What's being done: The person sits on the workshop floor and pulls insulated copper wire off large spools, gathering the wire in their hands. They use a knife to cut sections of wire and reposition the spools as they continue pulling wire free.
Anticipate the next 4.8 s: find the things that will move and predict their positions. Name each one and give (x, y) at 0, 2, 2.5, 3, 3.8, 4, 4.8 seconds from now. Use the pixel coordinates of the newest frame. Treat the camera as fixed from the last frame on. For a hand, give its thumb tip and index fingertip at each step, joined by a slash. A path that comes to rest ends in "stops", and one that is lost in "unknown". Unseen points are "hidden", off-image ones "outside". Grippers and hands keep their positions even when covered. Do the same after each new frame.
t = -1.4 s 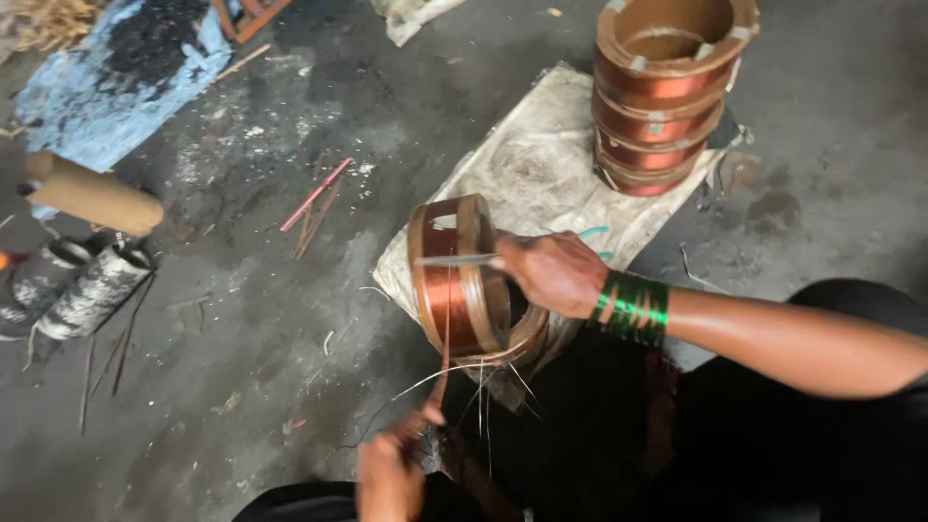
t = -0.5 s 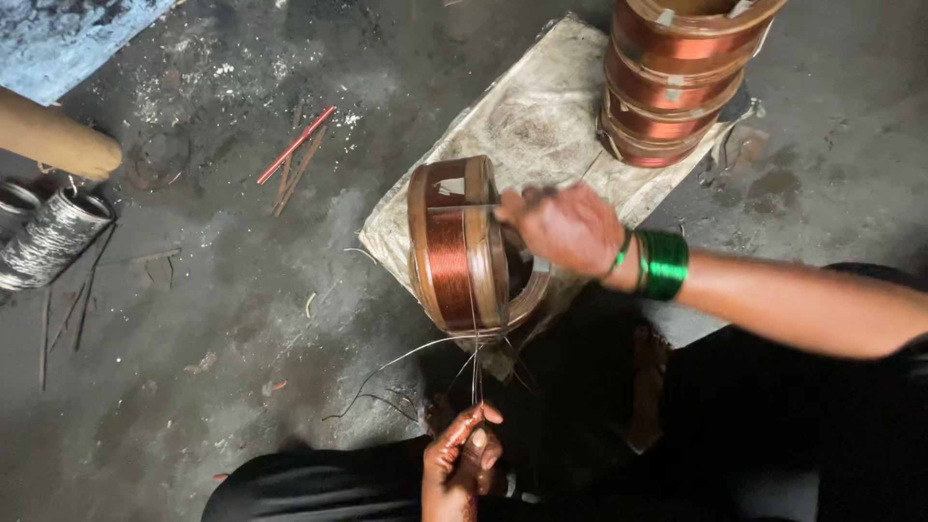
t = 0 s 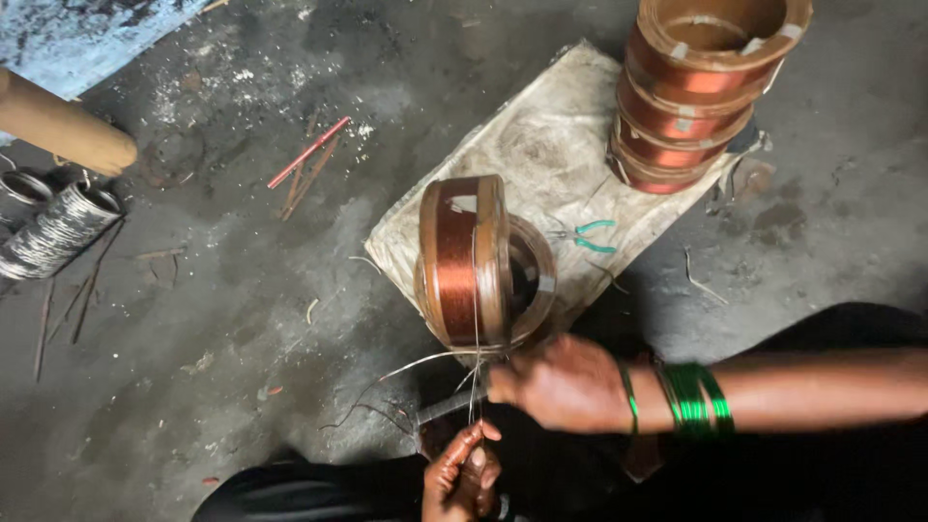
steel-bladed knife: (476, 396) (491, 240) (490, 223) (474, 362) (492, 221) (473, 401) (486, 240)
thin copper wire strand: (477, 348) (464, 379) (468, 348) (474, 339) (476, 350) stops
left hand: (483, 453)/(494, 439) (448, 477)/(464, 454) (469, 469)/(481, 448) (475, 457)/(485, 433) (469, 497)/(468, 422) (458, 486)/(461, 423) (460, 485)/(457, 425)
right hand: (518, 347)/(507, 328) (516, 254)/(533, 245) (521, 270)/(520, 259) (502, 330)/(508, 323) (517, 270)/(530, 267) (506, 348)/(514, 341) (526, 292)/(543, 278)

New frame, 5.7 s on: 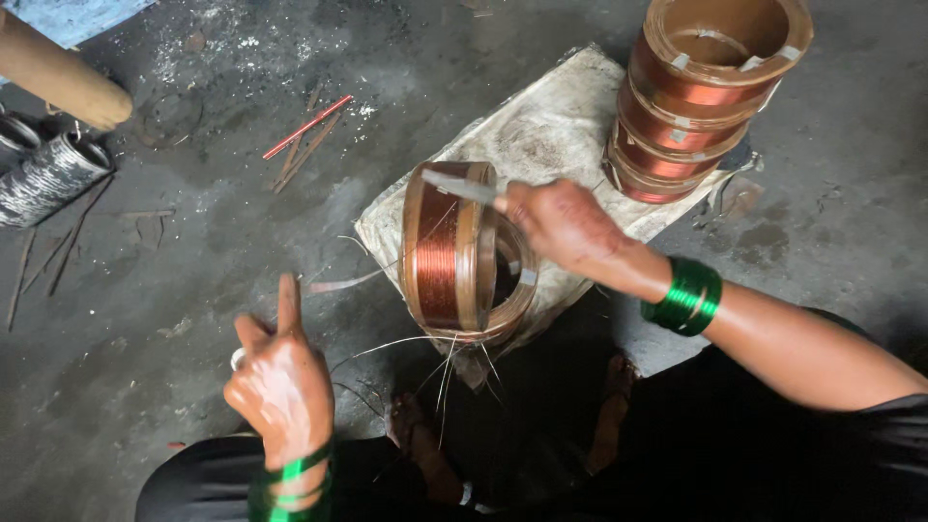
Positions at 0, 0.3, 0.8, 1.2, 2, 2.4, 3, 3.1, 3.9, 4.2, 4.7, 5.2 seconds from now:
steel-bladed knife: (484, 194) (469, 223) (471, 226) (443, 311) (469, 250) (481, 244) (478, 228) (471, 306) (475, 250) (463, 269) (472, 216) (456, 226)
thin copper wire strand: (370, 276) (456, 332) (452, 325) (448, 324) (471, 331) (461, 334) (450, 322) (443, 326) (451, 330) (432, 318) (435, 319) (431, 309)
left hand: (282, 356)/(277, 306) (454, 429)/(452, 420) (457, 431)/(452, 427) (459, 443)/(452, 435) (442, 448)/(457, 394) (436, 446)/(443, 393) (434, 438)/(424, 381) (426, 433)/(419, 380) (436, 415)/(454, 400) (402, 402)/(405, 385) (403, 399)/(426, 370) (429, 421)/(441, 389)
right hand: (513, 211)/(528, 216) (496, 229)/(515, 223) (494, 246)/(511, 246) (487, 275)/(485, 259) (507, 283)/(518, 280) (498, 277)/(522, 272) (495, 249)/(522, 241) (505, 286)/(513, 279) (493, 275)/(499, 266) (483, 291)/(483, 294) (489, 229)/(502, 237) (491, 254)/(486, 238)

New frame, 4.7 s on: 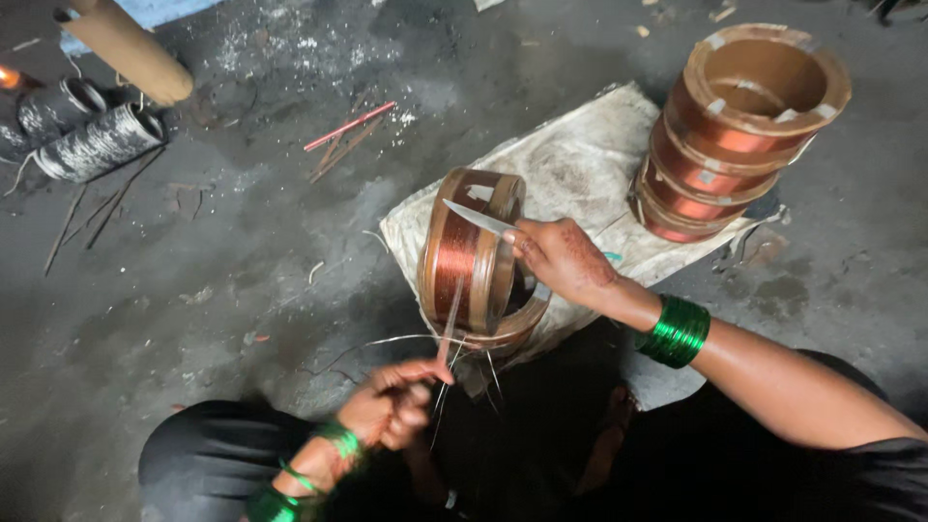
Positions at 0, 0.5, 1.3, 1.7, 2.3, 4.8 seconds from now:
steel-bladed knife: (499, 228) (482, 235) (478, 285) (468, 295) (454, 340) (485, 258)
thin copper wire strand: (451, 319) (449, 308) (454, 309) (460, 314) (456, 310) (428, 356)
left hand: (410, 390)/(436, 366) (433, 413)/(447, 385) (430, 419)/(446, 391) (437, 423)/(452, 383) (437, 418)/(454, 395) (373, 497)/(386, 491)
right hand: (513, 241)/(525, 251) (512, 265)/(509, 250) (518, 267)/(511, 246) (507, 289)/(491, 268) (488, 325)/(488, 316) (504, 280)/(506, 274)

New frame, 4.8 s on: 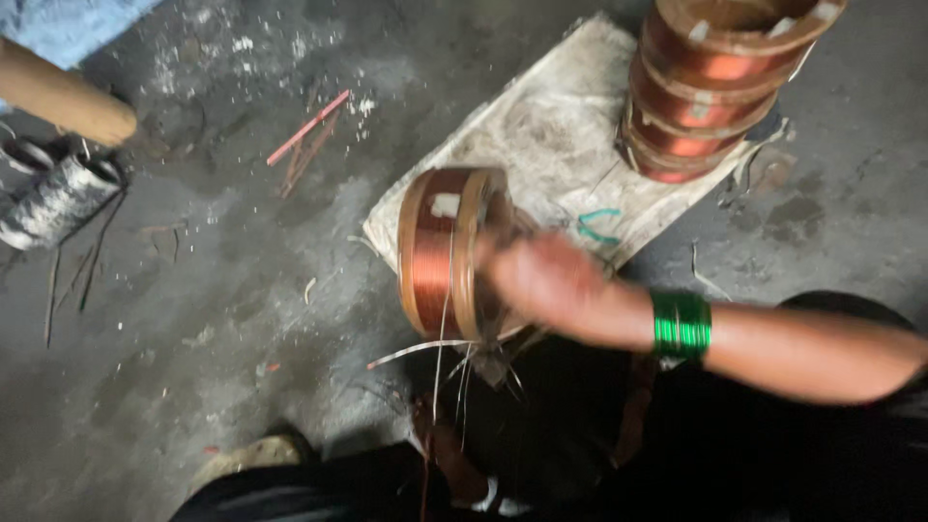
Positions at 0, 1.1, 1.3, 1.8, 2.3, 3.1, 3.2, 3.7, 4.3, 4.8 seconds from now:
steel-bladed knife: (476, 261) (642, 191) (645, 178) (598, 200) (578, 208) (585, 227) (584, 226) (588, 223) (603, 228) (603, 231)
copper wire spool with brown rims: (454, 255) (477, 247) (459, 221) (478, 260) (489, 257) (485, 255) (483, 254) (488, 257) (501, 268) (500, 269)
thin copper wire strand: (439, 362) (506, 393) (463, 379) hidden hidden hidden hidden hidden (548, 268) hidden
left hand: (414, 518)/(426, 506) (489, 255)/(480, 234) (511, 315)/(485, 301) (488, 328)/(472, 300) (463, 305)/(406, 288) (547, 287)/(542, 283) (551, 289)/(546, 285) (551, 293)/(542, 291) (550, 297)/(549, 281) (562, 292)/(565, 289)
right hand: (501, 281)/(502, 274) (648, 204)/(652, 219) (658, 198)/(657, 216) (592, 220)/(603, 216) (560, 218)/(567, 200) (562, 246)/(568, 226) (561, 245)/(567, 226) (573, 247)/(578, 222) (584, 254)/(595, 230) (583, 255)/(592, 230)

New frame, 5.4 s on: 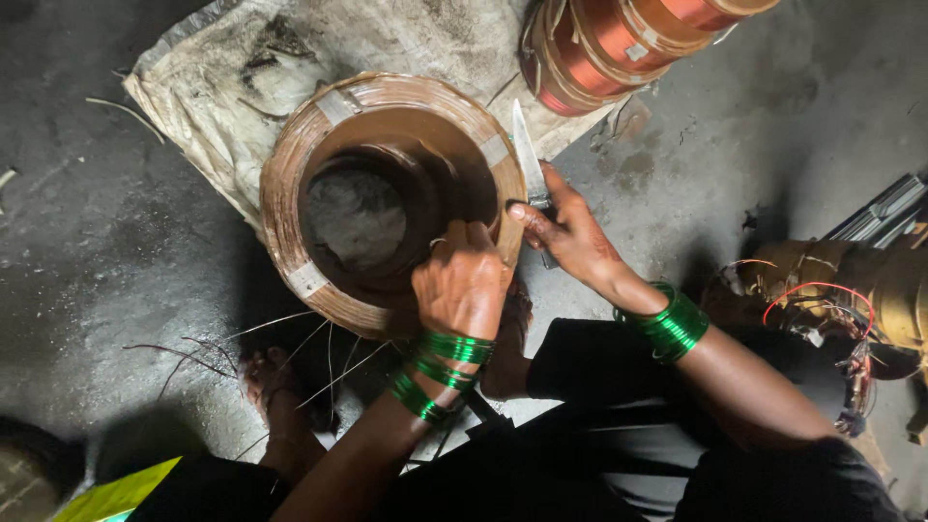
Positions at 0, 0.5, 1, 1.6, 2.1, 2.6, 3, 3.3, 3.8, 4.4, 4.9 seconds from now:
steel-bladed knife: (532, 180) (529, 181) (523, 176) (544, 212) (520, 263) (526, 315) (507, 300) (533, 344) (519, 395) (527, 361) outside
copper wire spool with brown rims: (394, 203) (401, 208) (399, 210) (406, 220) (401, 213) (442, 216) (411, 202) (413, 207) (411, 205) (405, 193) (394, 184)
thin copper wire strand: hidden hidden hidden (591, 312) (530, 311) (534, 385) (540, 403) (543, 417) (526, 464) (475, 462) (475, 462)
left hand: (503, 266)/(482, 246) (501, 246)/(500, 232) (513, 277)/(517, 264) (525, 269)/(524, 257) (464, 282)/(441, 257) (450, 308)/(435, 278) (444, 290)/(431, 273) (454, 301)/(445, 261) (451, 301)/(450, 248) (432, 350)/(422, 319) (421, 327)/(422, 301)
right hand: (511, 211)/(531, 162) (510, 206)/(522, 160) (504, 205)/(509, 161) (528, 232)/(514, 213) (536, 270)/(522, 253) (549, 315)/(524, 302) (522, 298)/(501, 274) (558, 314)/(532, 298) (515, 413)/(504, 403) (511, 357)/(476, 359) (403, 52)/(434, 21)

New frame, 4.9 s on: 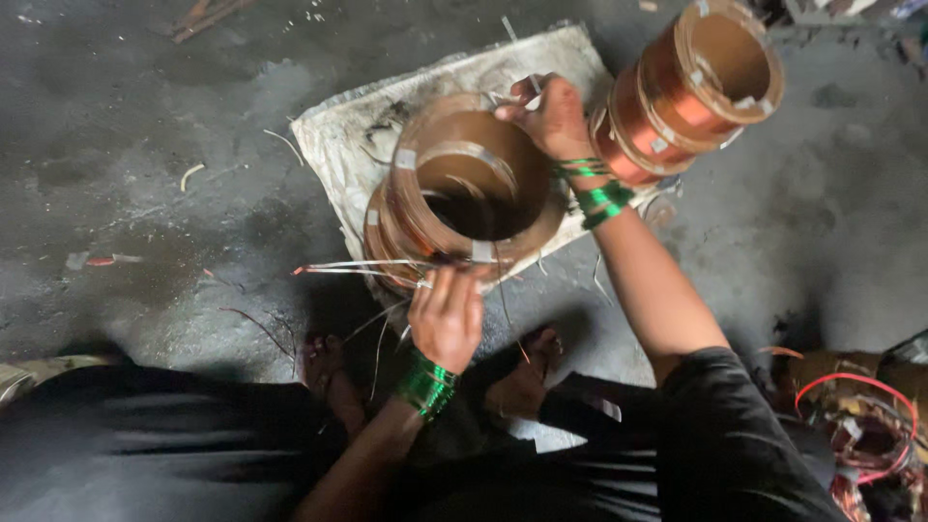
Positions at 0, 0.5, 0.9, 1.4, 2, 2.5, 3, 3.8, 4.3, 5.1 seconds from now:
steel-bladed knife: (531, 80) (521, 60) (522, 59) (609, 258) (504, 302) (502, 269) (471, 350) (497, 272) (463, 349) (504, 296)
thin copper wire strand: (505, 304) (505, 304) (505, 304) (505, 304) (487, 330) (487, 314) (486, 329) (486, 346) (483, 334) (470, 326)
left hand: (475, 287)/(478, 269) (501, 267)/(501, 236) (498, 266)/(504, 238) (458, 283)/(459, 265) (473, 362)/(480, 340) (472, 367)/(484, 365) (467, 401)/(478, 392) (458, 414)/(467, 412) (451, 414)/(459, 414) (403, 379)/(425, 372)
right hand: (494, 107)/(517, 92) (483, 77)/(490, 78) (500, 86)/(491, 82) (585, 249)/(590, 261) (532, 309)/(532, 303) (520, 313)/(524, 314) (510, 339)/(505, 336) (516, 325)/(512, 311) (496, 355)/(492, 349) (520, 311)/(526, 309)

